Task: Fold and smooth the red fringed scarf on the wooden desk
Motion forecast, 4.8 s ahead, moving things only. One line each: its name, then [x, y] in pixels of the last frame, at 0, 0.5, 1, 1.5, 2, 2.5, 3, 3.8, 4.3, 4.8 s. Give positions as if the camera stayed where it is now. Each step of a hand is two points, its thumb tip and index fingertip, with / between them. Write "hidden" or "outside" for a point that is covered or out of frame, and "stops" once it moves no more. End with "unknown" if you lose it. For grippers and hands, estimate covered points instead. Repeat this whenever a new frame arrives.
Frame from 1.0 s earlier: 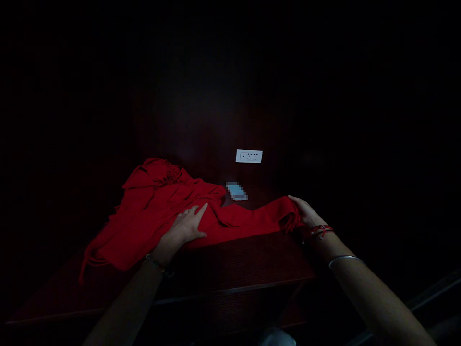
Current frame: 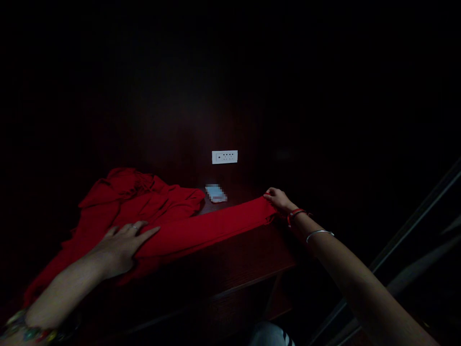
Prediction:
red fringed scarf: [176, 236] [189, 236] [187, 236] [190, 235] stops
left hand: [124, 260]/[154, 229] [236, 227]/[232, 215] [223, 233]/[222, 222] [235, 239]/[234, 220] [236, 236]/[236, 222] [216, 217]/[219, 214] [213, 222]/[221, 214] [232, 235]/[236, 225] stops
right hand: [263, 198]/[266, 197] [266, 202]/[264, 195] [264, 211]/[263, 206] [278, 216]/[271, 215] [269, 223]/[264, 223] [267, 222]/[262, 219] [271, 227]/[266, 227] [269, 218]/[261, 218] [272, 220]/[262, 218] [286, 211]/[279, 211]

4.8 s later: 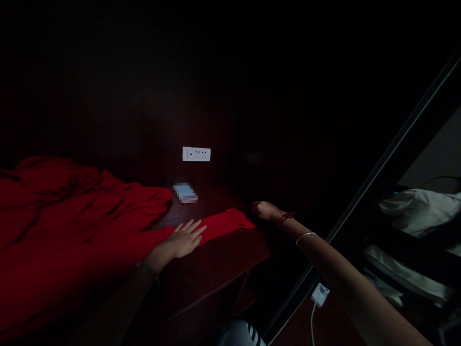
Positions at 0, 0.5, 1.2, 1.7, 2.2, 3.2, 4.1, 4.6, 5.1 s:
right hand: [254, 210]/[248, 211] [248, 212]/[246, 214] [241, 210]/[235, 210] [246, 211]/[242, 212] [251, 218]/[245, 219] [256, 216]/[253, 219] [239, 217]/[233, 216] [220, 237]/[217, 223] [219, 239]/[219, 222]

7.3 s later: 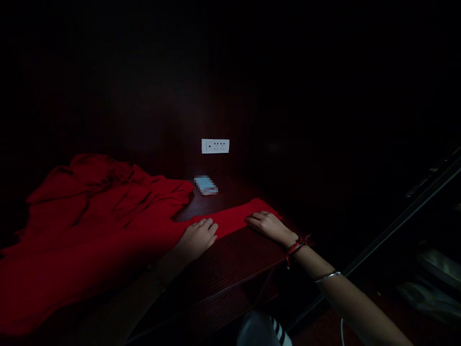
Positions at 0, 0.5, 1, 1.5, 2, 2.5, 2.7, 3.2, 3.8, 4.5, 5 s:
left hand: [214, 236]/[214, 231] [207, 233]/[211, 234] [211, 228]/[211, 230] [215, 240]/[216, 239] [202, 237]/[212, 233] [200, 228]/[208, 226] [201, 233]/[209, 231] [193, 244]/[208, 233] [211, 238]/[212, 223] stops
right hand: [250, 225]/[245, 221] [252, 222]/[246, 218] [253, 221]/[246, 217] [254, 221]/[249, 218] [256, 222]/[248, 217] [258, 213]/[252, 208] [258, 216]/[251, 213] [260, 217]/[253, 215] [228, 219]/[227, 208] [229, 215]/[227, 206] [227, 213]/[225, 202]

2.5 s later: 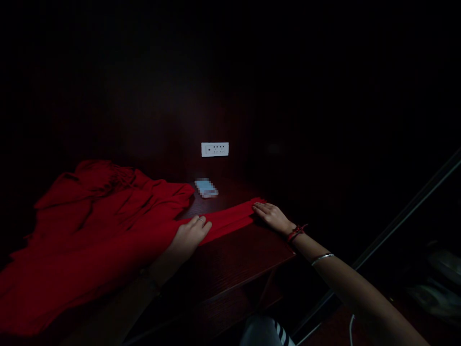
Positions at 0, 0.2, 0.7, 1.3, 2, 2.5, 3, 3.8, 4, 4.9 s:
left hand: [200, 230]/[208, 229] [201, 235]/[209, 233] [193, 246]/[208, 235] [211, 241]/[212, 225] stops
right hand: [258, 215]/[252, 210] [258, 218]/[252, 215] [260, 218]/[253, 217] [228, 221]/[227, 210] [229, 217]/[227, 208] [227, 215]/[225, 204] [249, 209]/[247, 202] [264, 206]/[259, 205] [271, 203]/[263, 199] [259, 221]/[256, 210]

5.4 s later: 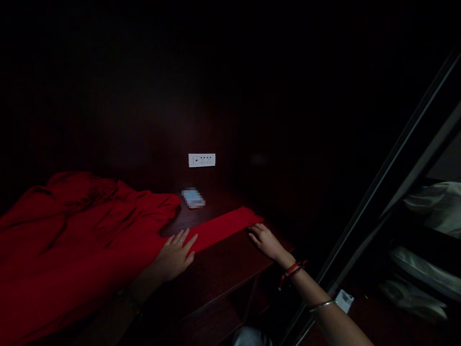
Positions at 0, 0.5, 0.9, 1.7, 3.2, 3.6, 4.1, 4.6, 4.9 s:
left hand: [191, 253]/[196, 237] [191, 253]/[196, 237] [190, 253]/[196, 237] [191, 253]/[197, 237] [185, 250]/[182, 234] [181, 242]/[179, 234] [172, 235]/[176, 235] [187, 253]/[192, 238] [188, 260]/[192, 239]
right hand: [249, 234]/[245, 230] [257, 223]/[256, 224] [235, 219]/[235, 212] [248, 215]/[249, 210] [195, 234]/[194, 227] [203, 229]/[200, 226] [205, 224]/[203, 226] [205, 228]/[201, 222] [208, 227]/[204, 219]

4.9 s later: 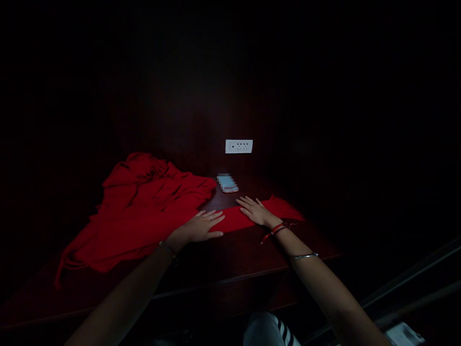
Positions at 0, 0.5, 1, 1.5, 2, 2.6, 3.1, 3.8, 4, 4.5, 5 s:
left hand: [221, 234]/[225, 217] [217, 223]/[218, 224] [216, 224]/[215, 228] [217, 232]/[217, 226] [217, 227]/[220, 224] [219, 226]/[216, 227] [220, 233]/[221, 227] [220, 226]/[221, 214] [220, 227]/[219, 214] stops
right hand: [240, 209]/[236, 201] [233, 224]/[232, 220] [234, 226]/[227, 221] [237, 225]/[231, 224] [233, 225]/[231, 222] [235, 224]/[232, 225] [237, 228]/[235, 230] [232, 220]/[231, 209] [236, 216]/[236, 205] [258, 210]/[258, 201] [238, 219]/[238, 208]

